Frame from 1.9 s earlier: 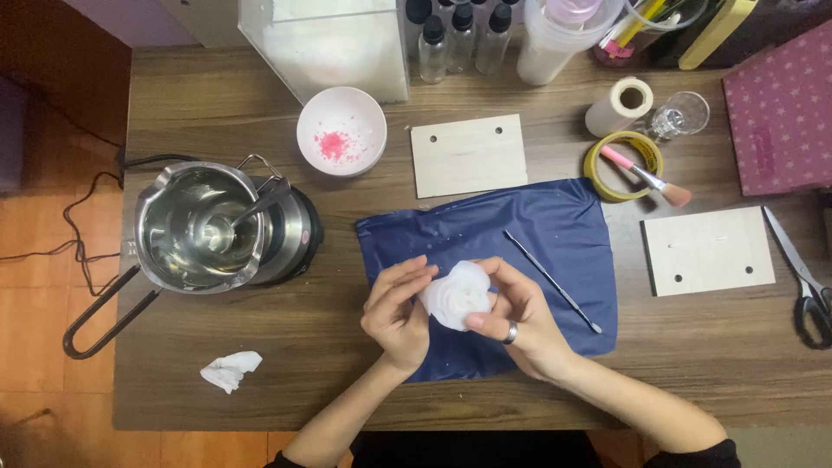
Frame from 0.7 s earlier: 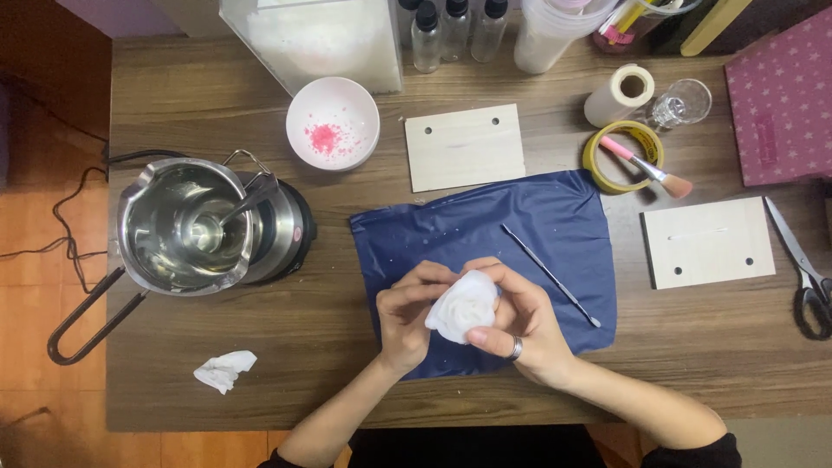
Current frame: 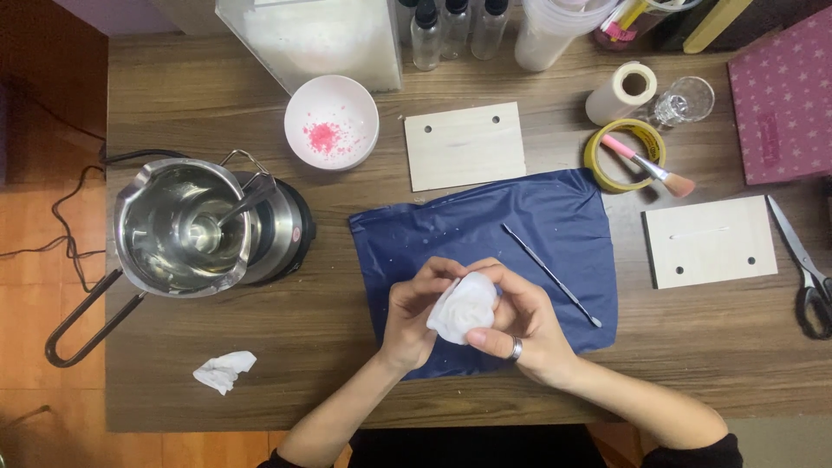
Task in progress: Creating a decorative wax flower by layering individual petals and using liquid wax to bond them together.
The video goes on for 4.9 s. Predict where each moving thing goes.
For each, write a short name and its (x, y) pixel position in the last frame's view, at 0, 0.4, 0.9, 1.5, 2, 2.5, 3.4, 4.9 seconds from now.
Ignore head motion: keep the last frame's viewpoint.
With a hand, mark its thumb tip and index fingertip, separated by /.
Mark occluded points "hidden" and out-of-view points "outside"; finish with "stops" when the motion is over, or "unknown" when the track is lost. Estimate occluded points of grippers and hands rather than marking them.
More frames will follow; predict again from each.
white wax flower: (463, 309) (461, 310) (459, 294) (470, 311) (488, 323) (480, 318) (466, 309) (450, 314)
left hand: (448, 302)/(449, 286) (445, 304)/(450, 292) (447, 288)/(450, 266) (461, 288)/(476, 286) (476, 301)/(495, 300) (470, 300)/(487, 293) (440, 293)/(437, 280) (449, 287)/(444, 290)
right hand: (471, 334)/(462, 294) (468, 339)/(462, 298) (455, 319)/(462, 275) (520, 290)/(515, 267) (492, 307)/(488, 293) (506, 289)/(499, 270) (486, 318)/(483, 306) (469, 337)/(465, 318)

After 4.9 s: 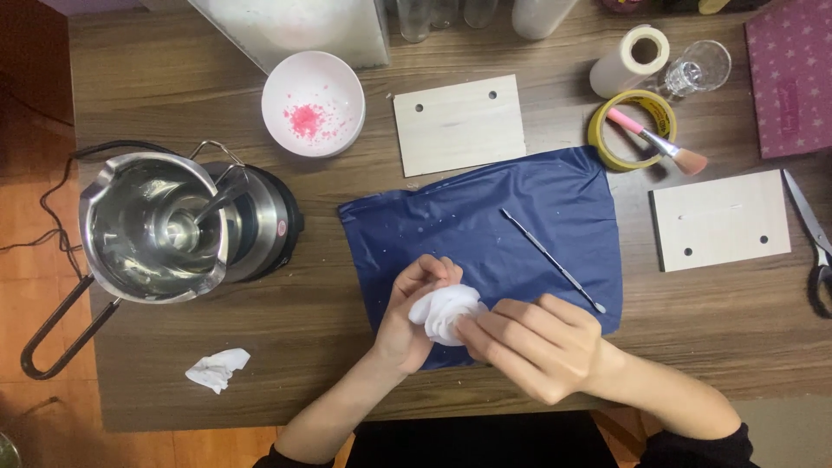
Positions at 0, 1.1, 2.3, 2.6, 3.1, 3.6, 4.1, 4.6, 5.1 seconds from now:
white wax flower: (447, 315) (461, 321) (458, 320) (467, 322) (470, 323) (473, 325) (473, 345) (493, 361) (476, 284)
left hand: (445, 283)/(440, 287) (424, 305)/(461, 291) (437, 302)/(460, 274) (438, 303)/(480, 285) (434, 308)/(475, 305) (492, 332)/(475, 302) (470, 348)/(471, 320) (484, 359)/(485, 357) (465, 295)/(479, 273)
right hand: (467, 343)/(463, 321) (476, 350)/(474, 323) (479, 346)/(473, 326) (487, 346)/(485, 329) (489, 348)/(486, 326) (497, 348)/(491, 326) (492, 364)/(496, 343) (523, 328)/(512, 308) (501, 266)/(490, 258)

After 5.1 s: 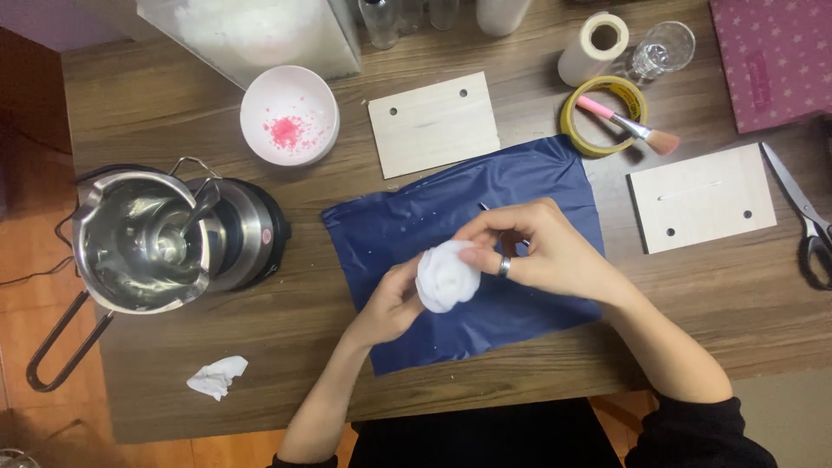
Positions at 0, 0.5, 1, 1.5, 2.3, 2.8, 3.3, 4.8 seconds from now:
white wax flower: (447, 276) (433, 258) (425, 258) (430, 267) (430, 277) (433, 280) (432, 283) (440, 292)
left hand: (442, 288)/(454, 265) (417, 267)/(424, 243) (393, 276)/(418, 240) (401, 291)/(427, 242) (402, 302)/(429, 253) (403, 308)/(431, 254) (391, 296)/(429, 257) (416, 330)/(438, 265)
right hand: (464, 255)/(454, 248) (456, 250)/(448, 239) (456, 250)/(450, 239) (461, 255)/(453, 251) (460, 266)/(453, 259) (464, 269)/(457, 262) (464, 268)/(454, 263) (488, 273)/(469, 261)

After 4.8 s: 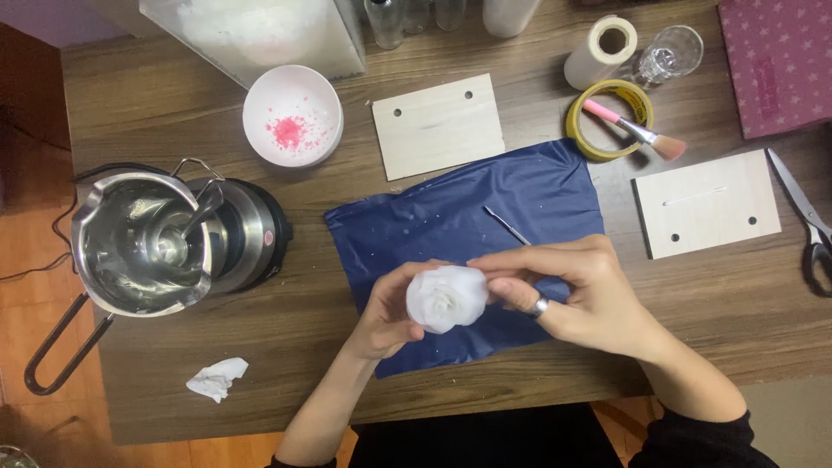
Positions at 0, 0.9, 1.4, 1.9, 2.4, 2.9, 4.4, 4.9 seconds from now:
white wax flower: (446, 298) (435, 290) (442, 295) (439, 306) (437, 306) (444, 309) (437, 312) (436, 310)
left hand: (421, 334)/(443, 270) (410, 324)/(431, 263) (417, 322)/(442, 269) (431, 312)/(441, 285) (423, 310)/(434, 271) (436, 314)/(445, 276) (429, 313)/(427, 301) (436, 312)/(444, 304)
right hand: (496, 280)/(476, 267) (478, 294)/(465, 282) (481, 282)/(470, 273) (475, 292)/(470, 287) (472, 294)/(469, 296) (476, 297)/(474, 304) (464, 320)/(449, 312) (441, 332)/(447, 312)

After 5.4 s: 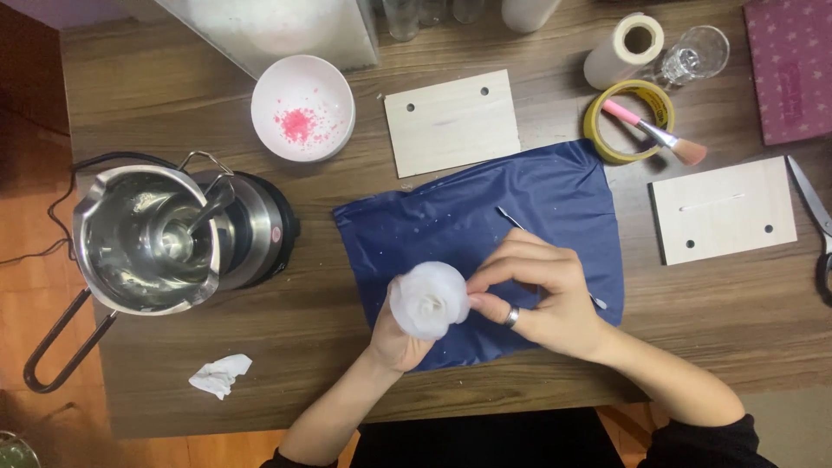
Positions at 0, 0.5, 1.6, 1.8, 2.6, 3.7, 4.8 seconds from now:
white wax flower: (429, 300) (438, 308) (461, 323) (464, 327) (475, 324) (471, 315) (465, 310)
left hand: (419, 302)/(413, 273) (427, 311)/(422, 278) (449, 315)/(458, 293) (450, 313)/(457, 300) (458, 311)/(474, 297) (455, 324)/(471, 288) (459, 302)/(468, 277)
right hand: (462, 297)/(462, 293) (481, 296)/(469, 297) (495, 303)/(491, 304) (503, 312)/(503, 288) (511, 308)/(500, 293) (517, 299)/(498, 266) (496, 291)/(483, 283)

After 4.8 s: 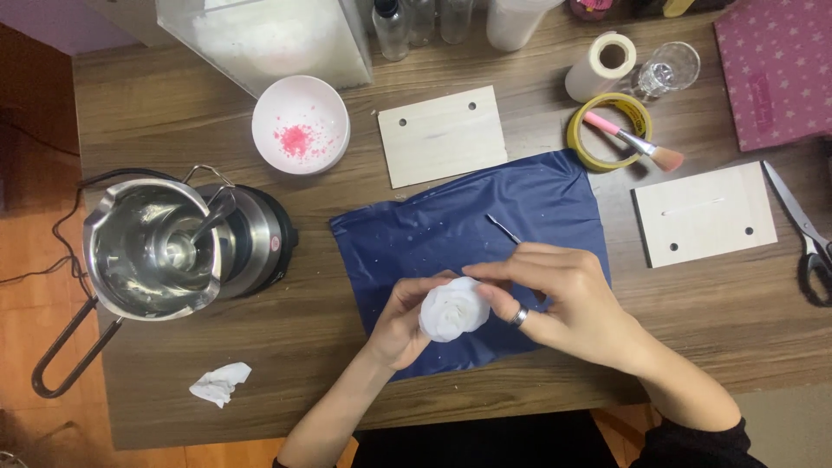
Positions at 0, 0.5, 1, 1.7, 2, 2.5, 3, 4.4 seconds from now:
white wax flower: (454, 309) (457, 306) (446, 305) (451, 317) (454, 321) (461, 323) (465, 326) (443, 322)
left hand: (449, 304)/(457, 279) (448, 301)/(455, 277) (450, 302)/(454, 285) (448, 308)/(458, 292) (449, 311)/(459, 295) (453, 313)/(470, 298) (459, 315)/(475, 299) (430, 319)/(433, 304)
right hand: (480, 288)/(468, 281) (497, 281)/(482, 274) (499, 285)/(476, 300) (520, 297)/(483, 315) (524, 307)/(488, 324) (491, 316)/(479, 303) (497, 312)/(482, 308) (473, 308)/(480, 304)

